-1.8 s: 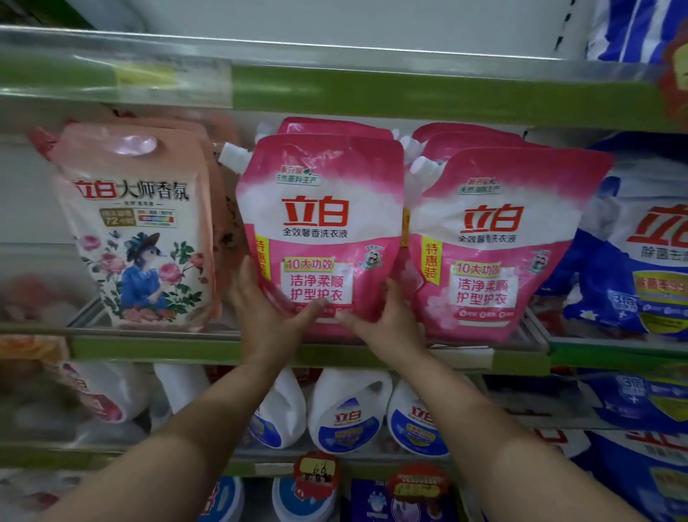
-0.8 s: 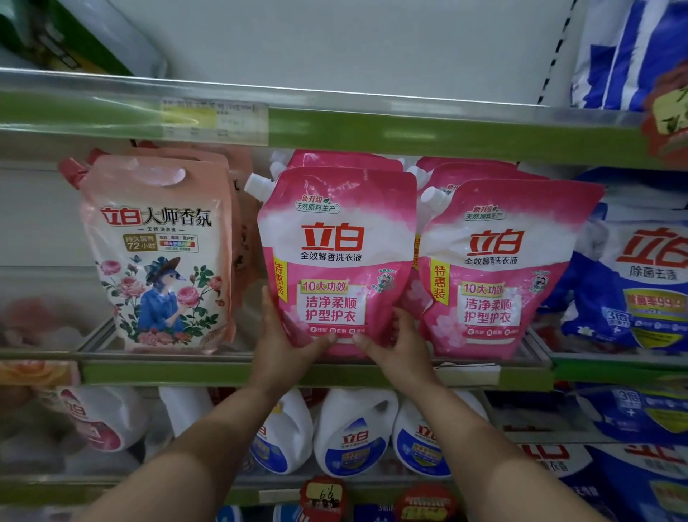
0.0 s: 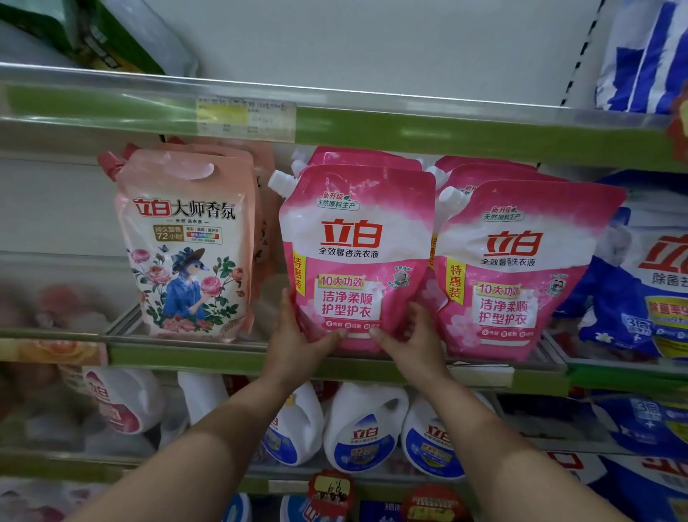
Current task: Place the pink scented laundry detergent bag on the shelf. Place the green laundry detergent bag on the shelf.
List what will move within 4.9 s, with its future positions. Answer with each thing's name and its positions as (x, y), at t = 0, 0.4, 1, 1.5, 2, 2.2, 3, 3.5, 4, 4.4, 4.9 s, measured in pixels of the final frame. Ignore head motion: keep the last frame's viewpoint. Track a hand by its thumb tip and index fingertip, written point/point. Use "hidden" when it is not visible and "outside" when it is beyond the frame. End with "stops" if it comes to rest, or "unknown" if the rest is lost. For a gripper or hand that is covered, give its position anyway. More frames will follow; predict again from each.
left hand: (346, 331)/(300, 282) (325, 327)/(288, 292) (200, 307)/(144, 271) (192, 301)/(147, 269) (125, 238)/(111, 219) (81, 215)/(72, 202) outside outside outside outside outside
right hand: (369, 325)/(394, 300) (370, 308)/(398, 293) (206, 324)/(237, 276) (200, 308)/(230, 284) (142, 244)/(156, 232) (91, 219)/(100, 207) outside outside outside outside (36, 40)/outside

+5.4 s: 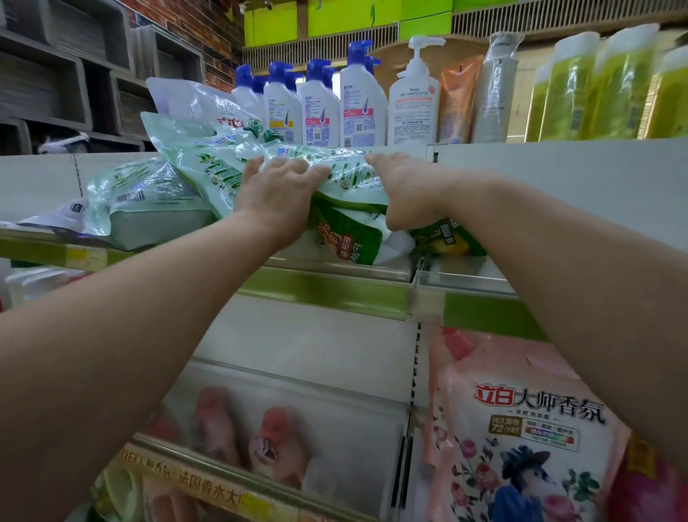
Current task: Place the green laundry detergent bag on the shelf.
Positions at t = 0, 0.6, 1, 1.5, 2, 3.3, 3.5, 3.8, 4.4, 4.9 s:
green deer-print detergent pouch: (339, 181) (343, 151) (359, 155) (352, 103) (445, 105) (583, 140) (593, 144) (622, 143) (628, 139) (638, 134)
left hand: (299, 190)/(327, 154) (306, 116)/(338, 110) (324, 122)/(341, 114) (408, 160)/(418, 139) (450, 204)/(499, 153) (592, 157)/(489, 165) (623, 160)/(498, 162) (632, 156)/(519, 165) (651, 162)/(515, 186) (648, 203)/(527, 194)
right hand: (391, 215)/(363, 154) (335, 190)/(369, 123) (357, 163)/(361, 155) (401, 157)/(404, 140) (444, 144)/(449, 128) (635, 139)/(617, 156) (654, 138)/(641, 155) outside (687, 169)/(668, 200) (666, 218)/outside

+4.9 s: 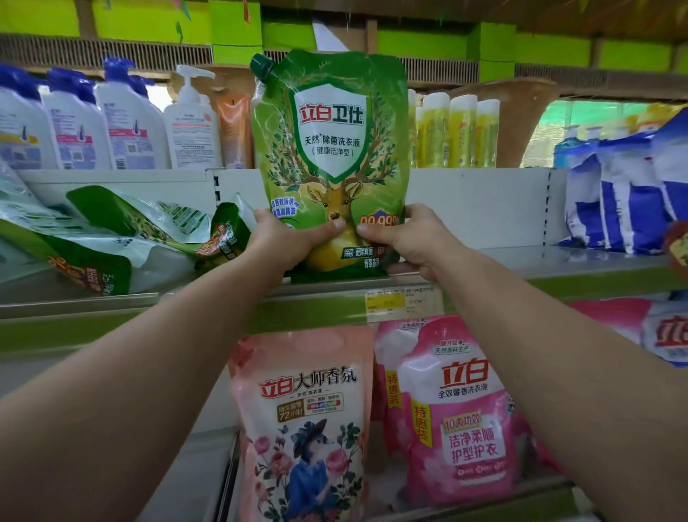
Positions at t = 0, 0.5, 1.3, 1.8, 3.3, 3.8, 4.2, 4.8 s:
green deer-print detergent pouch: (333, 167) (377, 168) (528, 167) (522, 172) (530, 182) (516, 181) stops
left hand: (341, 215)/(280, 212) (376, 210)/(318, 208) (541, 191)/(454, 201) (509, 193)/(455, 198) (500, 211)/(473, 217) (502, 209)/(473, 217) (458, 212)/(447, 221) (286, 235)/(281, 253)
right hand: (351, 225)/(377, 218) (391, 216)/(407, 221) (524, 199)/(531, 203) (530, 194)/(540, 193) (525, 217)/(531, 206) (523, 213)/(526, 212) (462, 217)/(482, 215) (329, 239)/(356, 236)

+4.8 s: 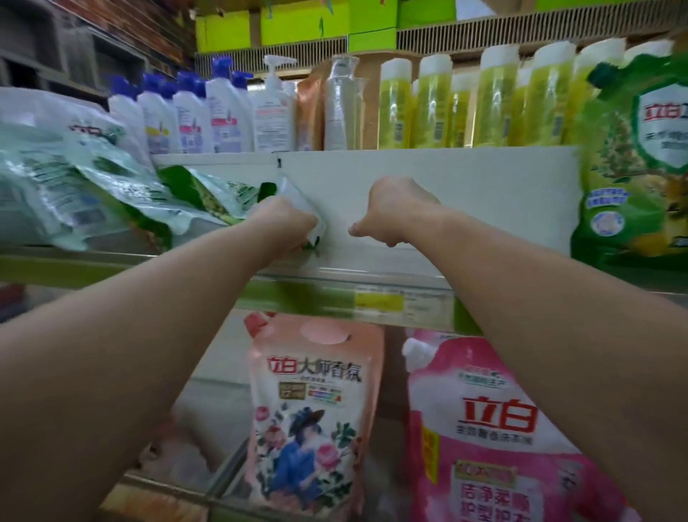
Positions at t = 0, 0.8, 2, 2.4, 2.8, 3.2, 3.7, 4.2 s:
green deer-print detergent pouch: (242, 205) (272, 208) (317, 209) (361, 209) (374, 202) (390, 138) (376, 155) (368, 161)
left hand: (311, 217)/(307, 235) (195, 206)/(200, 215) (262, 218)/(263, 229) (346, 195)/(322, 213) (347, 165)/(311, 211) (354, 160)/(329, 203) (401, 146)/(356, 176) (373, 167)/(345, 167)
right hand: (354, 225)/(379, 223) (232, 220)/(253, 187) (320, 203)/(346, 195) (389, 188)/(402, 189) (418, 171)/(427, 180) (438, 151)/(440, 161) (430, 160)/(433, 171) (414, 186)/(416, 193)

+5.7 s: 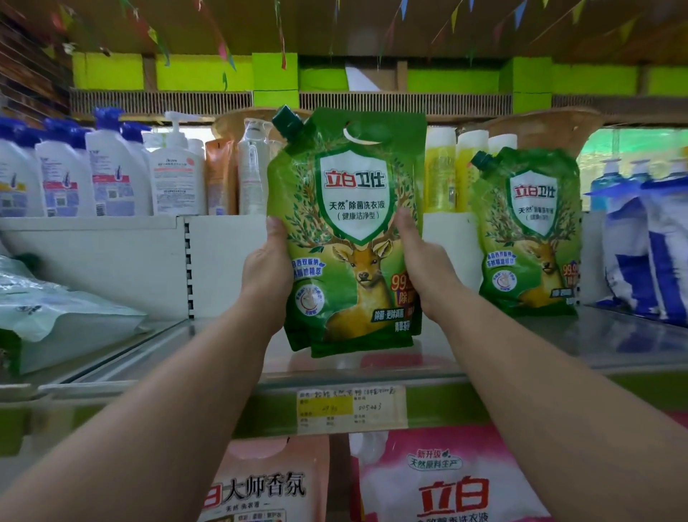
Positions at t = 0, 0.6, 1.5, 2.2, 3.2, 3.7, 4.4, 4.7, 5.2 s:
green deer-print detergent pouch: (349, 231) (365, 228) (510, 229) (553, 232) (552, 235) (556, 234) stops
left hand: (272, 209)/(301, 242) (281, 206)/(311, 234) (429, 200)/(440, 235) (491, 205)/(502, 234) (507, 154)/(513, 181) (494, 183)/(498, 224) (489, 193)/(503, 221) (489, 192)/(504, 223) (489, 193)/(509, 223)
right hand: (399, 204)/(387, 248) (436, 203)/(440, 257) (594, 196)/(582, 252) (624, 205)/(597, 243) (628, 207)/(600, 248) (636, 206)/(616, 248) (640, 217)/(631, 244) (641, 218)/(633, 243) (640, 209)/(641, 236)

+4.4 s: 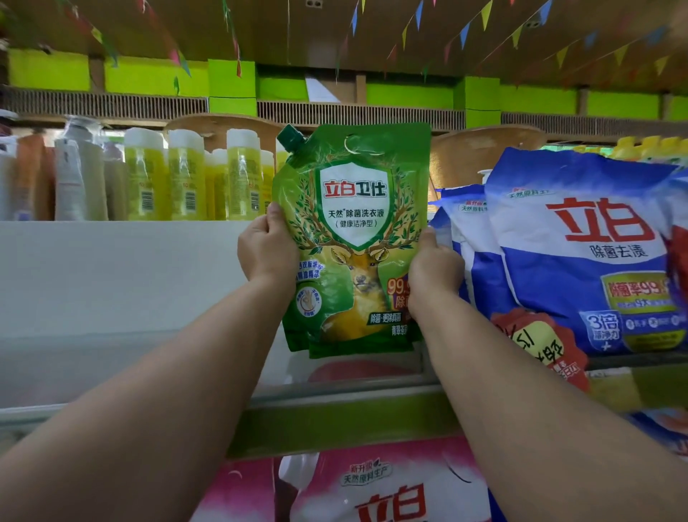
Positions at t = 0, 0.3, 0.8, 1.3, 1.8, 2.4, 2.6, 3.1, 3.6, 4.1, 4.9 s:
left hand: (270, 197)/(292, 228) (267, 196)/(287, 230) (267, 197)/(287, 230) (266, 200)/(288, 231) (343, 249)/(287, 264) (365, 318)/(305, 272) (364, 319)/(307, 270) (360, 303)/(289, 268) (298, 268)/(282, 280) (127, 276)/(119, 281) outside
right hand: (431, 225)/(416, 253) (434, 226)/(418, 252) (432, 216)/(422, 245) (431, 222)/(416, 234) (403, 224)/(417, 242) (368, 262)/(430, 253) (371, 262)/(430, 255) (380, 261)/(421, 258) (340, 267)/(349, 276) (160, 284)/(180, 284) outside

